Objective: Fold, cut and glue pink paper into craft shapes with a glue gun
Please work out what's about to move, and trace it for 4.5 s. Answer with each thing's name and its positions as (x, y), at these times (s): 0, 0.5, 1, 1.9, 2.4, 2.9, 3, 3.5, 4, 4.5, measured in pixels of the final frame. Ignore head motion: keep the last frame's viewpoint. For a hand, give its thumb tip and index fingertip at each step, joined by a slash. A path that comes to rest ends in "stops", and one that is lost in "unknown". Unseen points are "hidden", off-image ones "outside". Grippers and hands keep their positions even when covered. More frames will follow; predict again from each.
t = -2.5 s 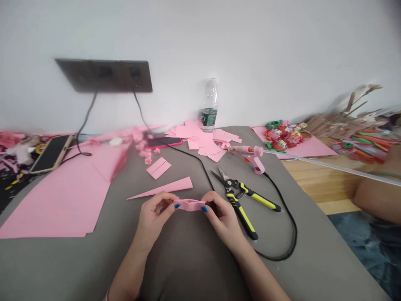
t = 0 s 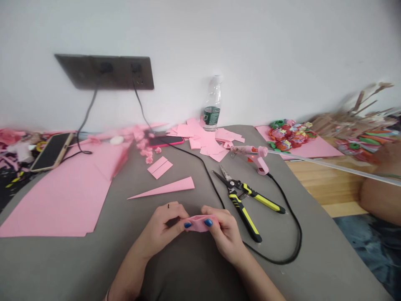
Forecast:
small folded pink paper strip: (199, 223) (197, 223) (198, 222) (197, 218) (197, 218) (196, 219) (197, 219) (197, 220) (197, 216) (191, 209)
left hand: (192, 220)/(188, 233) (190, 218)/(189, 230) (190, 218)/(188, 230) (189, 214)/(186, 226) (190, 215)/(187, 226) (190, 215)/(189, 226) (190, 215)/(190, 226) (190, 216)/(191, 227) (190, 214)/(188, 224) (183, 207)/(185, 210)
right hand: (206, 217)/(217, 235) (205, 218)/(214, 234) (205, 218)/(213, 235) (204, 213)/(202, 231) (203, 212)/(204, 232) (202, 213)/(207, 231) (202, 213)/(207, 231) (201, 214)/(207, 230) (204, 211)/(205, 228) (201, 210)/(200, 214)

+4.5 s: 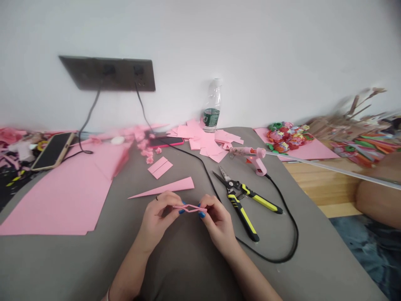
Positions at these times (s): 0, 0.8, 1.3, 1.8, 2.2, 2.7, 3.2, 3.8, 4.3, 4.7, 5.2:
small folded pink paper strip: (190, 208) (193, 215) (195, 219) (200, 212) (206, 207) (222, 198) (212, 199) (212, 201) (211, 203) (209, 203) (207, 203)
pink paper cone: (167, 187) (167, 187) (167, 187) (167, 187) (173, 187) (179, 189) (179, 192) (181, 195) (182, 196) (178, 190) (180, 198)
left hand: (183, 207)/(185, 209) (189, 215)/(186, 215) (189, 210)/(182, 221) (177, 203)/(179, 209) (182, 188)/(186, 175) (184, 191)/(187, 184) (187, 197)/(189, 186) (191, 202)/(194, 188) (194, 203)/(196, 192) (187, 195)/(192, 193) (196, 206)/(193, 190)
right hand: (201, 209)/(199, 213) (203, 209)/(205, 223) (204, 207)/(210, 224) (212, 203)/(212, 218) (219, 196)/(215, 213) (241, 191)/(227, 202) (232, 193)/(230, 214) (222, 191)/(232, 215) (215, 194)/(225, 216) (215, 202)/(217, 214) (215, 195)/(224, 216)

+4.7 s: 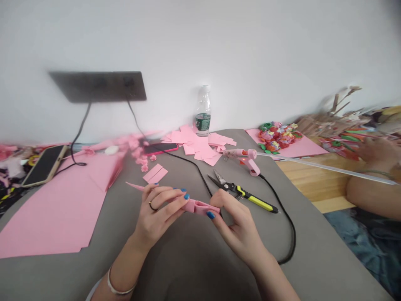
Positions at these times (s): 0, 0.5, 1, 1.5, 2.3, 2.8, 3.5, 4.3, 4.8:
small folded pink paper strip: (204, 209) (202, 208) (199, 209) (200, 210) (201, 217) (201, 217) (200, 217) (198, 214) (198, 213)
pink paper cone: (172, 198) (175, 205) (173, 207) (173, 208) (171, 201) (170, 197) stops
left hand: (182, 202)/(186, 200) (192, 213)/(188, 197) (193, 212)/(191, 198) (193, 214)/(192, 200) (188, 208)/(189, 202) (182, 202)/(190, 202) (184, 204)/(189, 203) (182, 202)/(187, 202) (182, 201)/(188, 201)
right hand: (210, 207)/(212, 220) (209, 200)/(219, 221) (205, 200)/(213, 220) (204, 200)/(213, 220) (208, 215)/(217, 232) (206, 218)/(216, 234) (207, 217)/(216, 234) (202, 214)/(215, 230) (201, 212)/(214, 228)

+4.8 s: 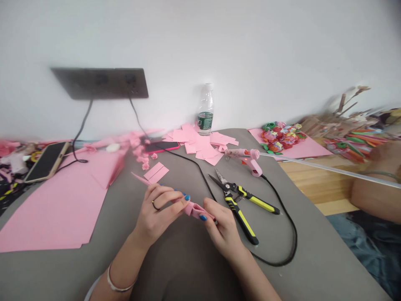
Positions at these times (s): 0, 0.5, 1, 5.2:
small folded pink paper strip: (199, 212) (199, 200) (188, 204) (188, 204)
pink paper cone: (169, 196) (167, 202) (155, 211) (155, 211)
left hand: (183, 200)/(189, 200) (181, 203)/(185, 192) (99, 204)/(86, 191) unknown
right hand: (202, 211)/(215, 228) (212, 203)/(206, 214) (217, 198)/(213, 213) (203, 205)/(206, 222)

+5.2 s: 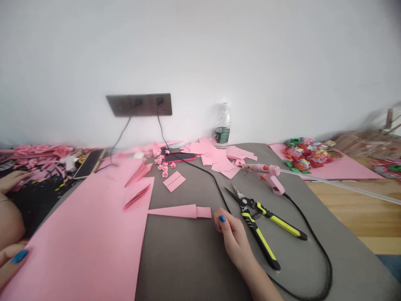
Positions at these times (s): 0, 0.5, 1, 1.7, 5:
large pink paper sheet: hidden hidden (197, 220) (208, 223) (206, 223)
large pink paper sheet: hidden (145, 194) (145, 194) (145, 194) (100, 213)
right hand: (218, 215)/(221, 233) (167, 275)/(162, 262) (238, 232)/(231, 228) (249, 232)/(243, 226) (248, 231)/(245, 232)

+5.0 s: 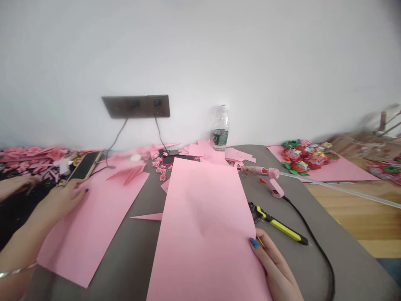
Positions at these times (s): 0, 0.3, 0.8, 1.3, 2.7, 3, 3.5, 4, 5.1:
small folded pink paper strip: hidden hidden hidden (199, 215) (148, 183) stops
pink paper cone: (153, 217) (153, 217) (153, 217) (176, 218) (120, 199) stops
large pink paper sheet: (206, 228) (200, 228) (221, 250) (287, 228) (218, 229) (203, 241) (191, 232) (196, 236) (192, 234)
large pink paper sheet: (95, 219) (86, 224) stops
left hand: (86, 188)/(85, 184) (134, 226)/(140, 208) (175, 250)/(181, 259) (163, 217)/(165, 216) (186, 252)/(194, 220) (185, 240)/(195, 217) (161, 230)/(169, 211) (167, 231)/(168, 211) (168, 232)/(167, 208)
right hand: (249, 237)/(246, 237) (244, 240)/(236, 236) (253, 245)/(237, 249) (315, 237)/(312, 226) unknown

